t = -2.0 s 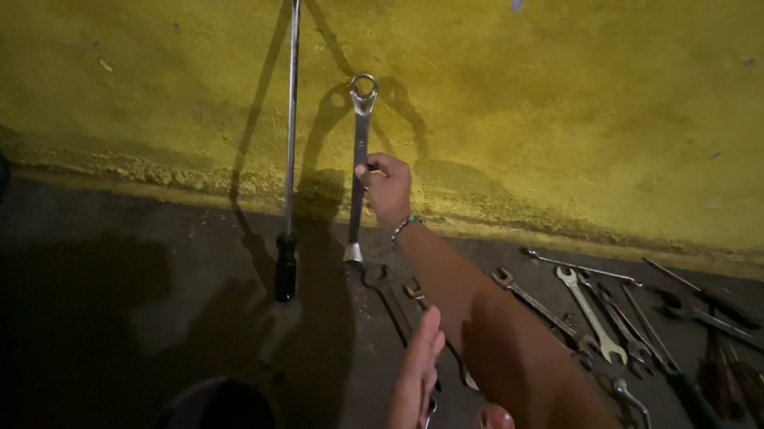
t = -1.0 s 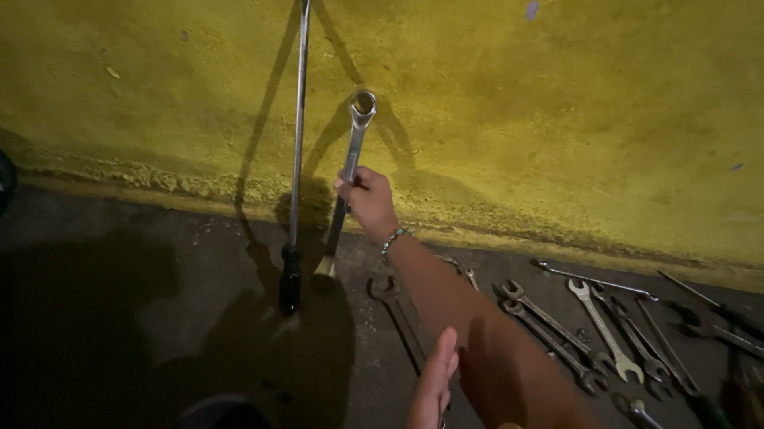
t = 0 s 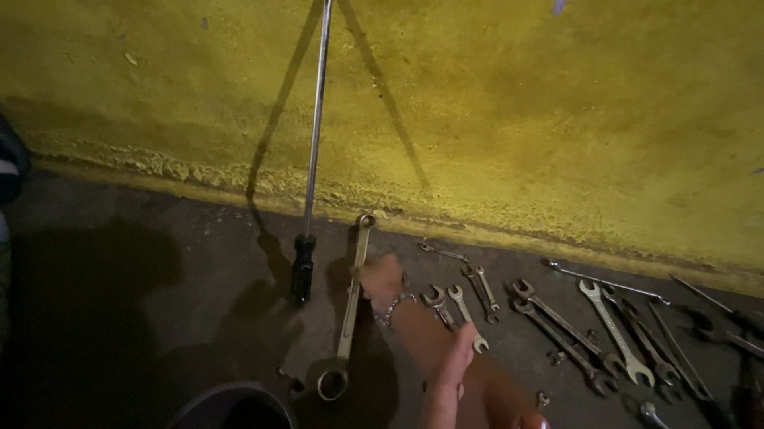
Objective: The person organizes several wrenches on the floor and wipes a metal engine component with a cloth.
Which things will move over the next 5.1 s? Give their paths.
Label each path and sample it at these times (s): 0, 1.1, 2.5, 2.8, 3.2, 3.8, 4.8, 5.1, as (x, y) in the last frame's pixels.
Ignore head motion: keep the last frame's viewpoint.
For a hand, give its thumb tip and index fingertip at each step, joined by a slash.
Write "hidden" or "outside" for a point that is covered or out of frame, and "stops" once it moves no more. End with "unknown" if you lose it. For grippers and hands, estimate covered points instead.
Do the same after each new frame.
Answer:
long black-handled screwdriver: (313, 161) (291, 228) (309, 253) (315, 251) (309, 324) (329, 357) (363, 385) (363, 385)
gray plastic mug: (233, 411) (233, 411) (233, 411) outside outside outside stops
dark rusty open-end wrench: (415, 325) (415, 325) (415, 325) (415, 325) (415, 325) (415, 325) (432, 338) (468, 402)
left hand: (480, 358)/(473, 325) (462, 361)/(439, 322) outside/(166, 422) outside/(204, 427) outside (338, 341)/(296, 314) (441, 360)/(424, 341) (476, 390)/(479, 388)
right hand: (352, 270)/(355, 274) (254, 311)/(265, 305) (284, 313)/(294, 307) (288, 312)/(295, 309) (295, 348)/(305, 350) (291, 359)/(303, 342) (441, 386)/(448, 373) outside

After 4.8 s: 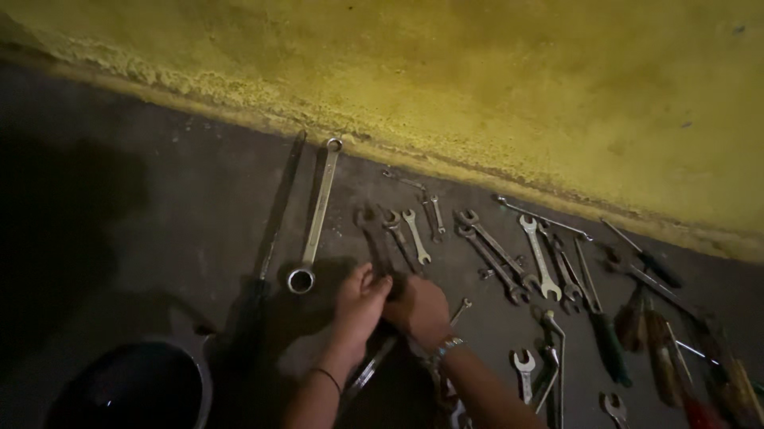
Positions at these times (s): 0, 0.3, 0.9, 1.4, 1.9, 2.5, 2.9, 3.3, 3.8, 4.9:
dark rusty open-end wrench: (382, 260) (407, 313) (397, 293) (385, 289) (382, 284) (400, 301) (399, 323) (394, 303) hidden hidden
large tarnished open-end wrench: (657, 287) (657, 287) (657, 287) (657, 287) (657, 287) (657, 287) (657, 287) (642, 270) (546, 248) (519, 225)
gray cloth rag: (451, 405) (455, 404) (464, 401) (501, 417) (548, 404) stops
shiny ring wrench: (372, 363) (378, 365) (390, 369) (524, 380) (573, 353) stops
short silver open-end wrench: (417, 237) (417, 237) (417, 237) (417, 237) (417, 237) (498, 260) (512, 277) stops
medium dull open-end wrench: (403, 248) (403, 248) (403, 248) (403, 248) (407, 246) (499, 265) (528, 284) stops
tiny silver wrench: (458, 313) (458, 313) (458, 313) (458, 313) (458, 313) (555, 329) (557, 333) (559, 340) stops
left hand: (387, 278)/(374, 263) (415, 304)/(419, 303) (401, 282)/(408, 276) (390, 276)/(398, 274) (389, 273)/(397, 268) (406, 290)/(414, 290) (406, 310)/(411, 314) (399, 296)/(395, 284) (479, 260)/(482, 219) (477, 235)/(464, 223)
right hand: (385, 300)/(394, 292) (421, 362)/(418, 337) (363, 412)/(362, 382) (527, 385)/(530, 363) (385, 330)/(388, 276) (493, 278)/(504, 270) (571, 288)/(576, 283) (628, 290)/(638, 277) (561, 269)/(572, 253) (513, 232)/(541, 201)

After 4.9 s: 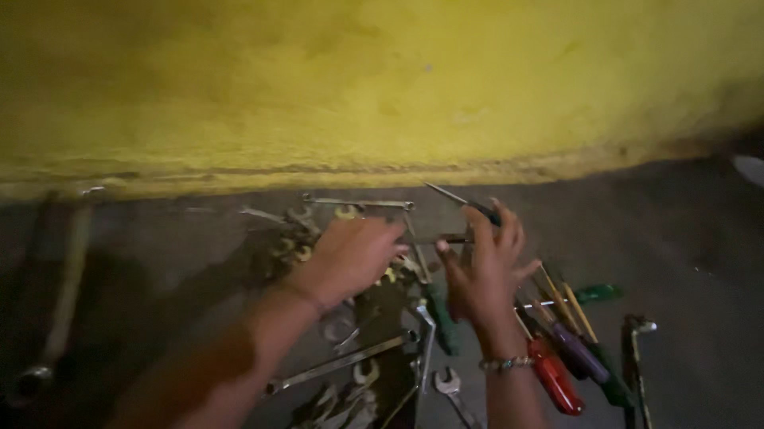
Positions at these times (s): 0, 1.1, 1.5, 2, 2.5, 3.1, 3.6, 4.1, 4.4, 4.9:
large tarnished open-end wrench: (430, 238) (331, 365) (339, 357) (384, 414) hidden hidden outside stops
gray cloth rag: (340, 408) (452, 379) (391, 340) (490, 400) (383, 424) outside outside outside outside outside
left hand: (405, 251)/(394, 241) (339, 377)/(340, 385) (349, 381)/(354, 387) outside outside outside outside/(25, 383) outside/(426, 383) outside/(484, 413) outside/(472, 427)
right hand: (442, 245)/(466, 213) (458, 393)/(458, 339) (405, 345)/(405, 318) (498, 379)/(491, 372) (430, 349)/(404, 344) (365, 379)/(341, 348) (501, 403)/(489, 389) (559, 426)/(537, 403) outside/(581, 415) outside

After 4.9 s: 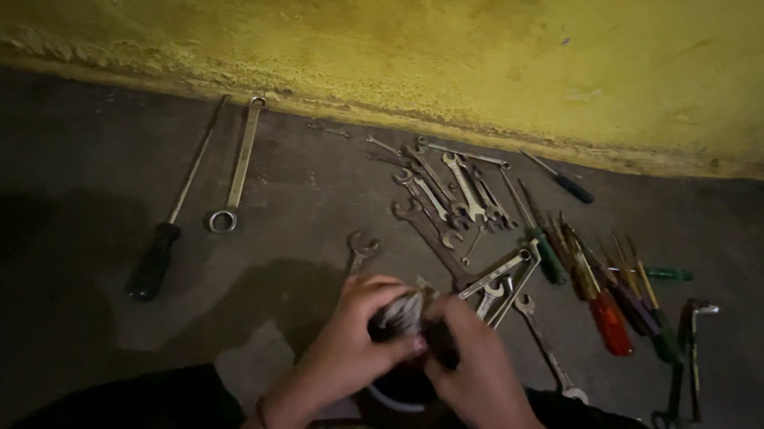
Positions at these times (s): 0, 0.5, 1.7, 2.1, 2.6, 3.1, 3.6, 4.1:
gray cloth rag: (408, 316) (410, 336) hidden (443, 317) (442, 313) (460, 308) (473, 319) (520, 320)
left hand: (409, 348)/(406, 291) (379, 345)/(391, 345) (393, 353)/(403, 331) (424, 343)/(428, 320) (430, 338)/(430, 336) (448, 314)/(441, 310) (457, 355)/(466, 336) (458, 378)/(454, 357)
right hand: (430, 360)/(432, 319) (417, 390)/(420, 373) (428, 357)/(417, 341) (469, 323)/(472, 320) (442, 327)/(461, 305) (467, 322)/(476, 301) (480, 321)/(498, 280) (559, 313)/(589, 277)

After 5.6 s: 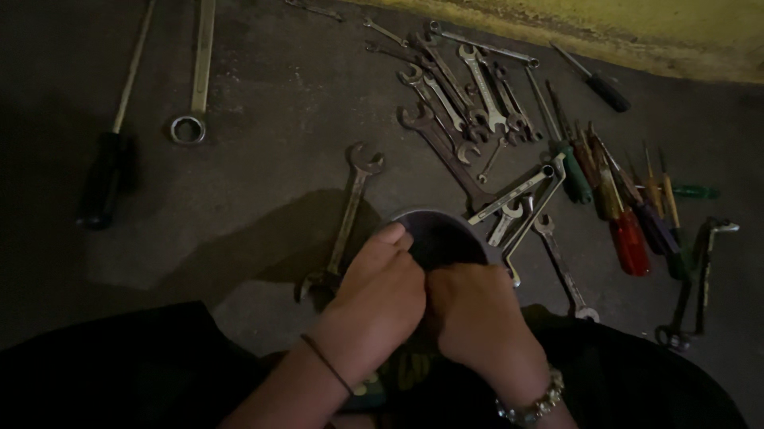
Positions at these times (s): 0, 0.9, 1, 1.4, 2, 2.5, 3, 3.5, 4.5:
gray cloth rag: hidden (522, 269) (518, 265) (474, 261) (496, 247) (477, 243) (465, 225) (467, 227) (472, 231)
left hand: (410, 268)/(388, 277) (442, 300)/(457, 270) (438, 289)/(457, 267) (452, 275)/(463, 241) (473, 253)/(468, 219) (458, 244)/(447, 211) (439, 263)/(439, 252) (439, 260)/(437, 248) (395, 173)/(437, 140)
right hand: (442, 307)/(440, 302) (576, 275)/(559, 240) (572, 251)/(564, 222) (522, 257)/(491, 231) (529, 252)/(518, 224) (507, 246)/(472, 228) (463, 227)/(446, 250) (473, 223)/(452, 249) (441, 241)/(450, 211)

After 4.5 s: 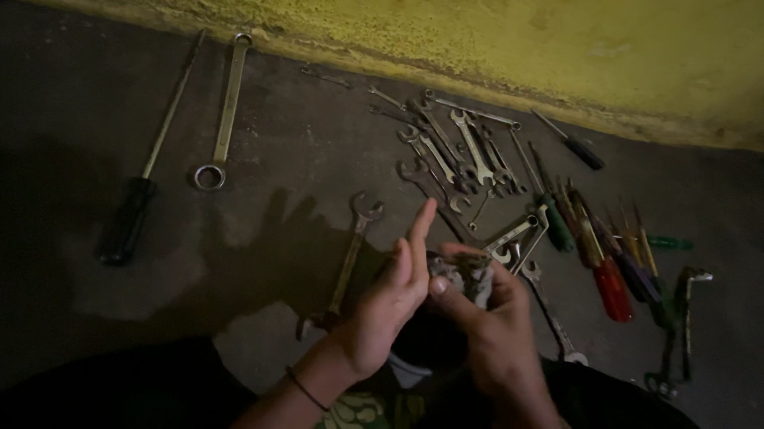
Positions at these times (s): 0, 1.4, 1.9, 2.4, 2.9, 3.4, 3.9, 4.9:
gray plastic mug: (424, 322) (424, 322) (424, 322) (424, 322) (424, 322) (424, 322) (430, 315) (245, 189)
gray cloth rag: (463, 276) hidden hidden hidden hidden (445, 279) (511, 322) (447, 258)
left hand: (396, 232)/(429, 199) (444, 236)/(437, 278) (465, 221)/(457, 260) (500, 291)/(470, 291) (443, 261)/(460, 286) (455, 245)/(459, 280) (426, 263)/(391, 243) (189, 203)/(190, 220)
right hand: (436, 286)/(443, 258) (452, 255)/(430, 293) (484, 247)/(446, 238) (498, 272)/(462, 275) (470, 266)/(466, 277) (447, 256)/(451, 257) (523, 282)/(500, 283) (499, 238)/(438, 230)

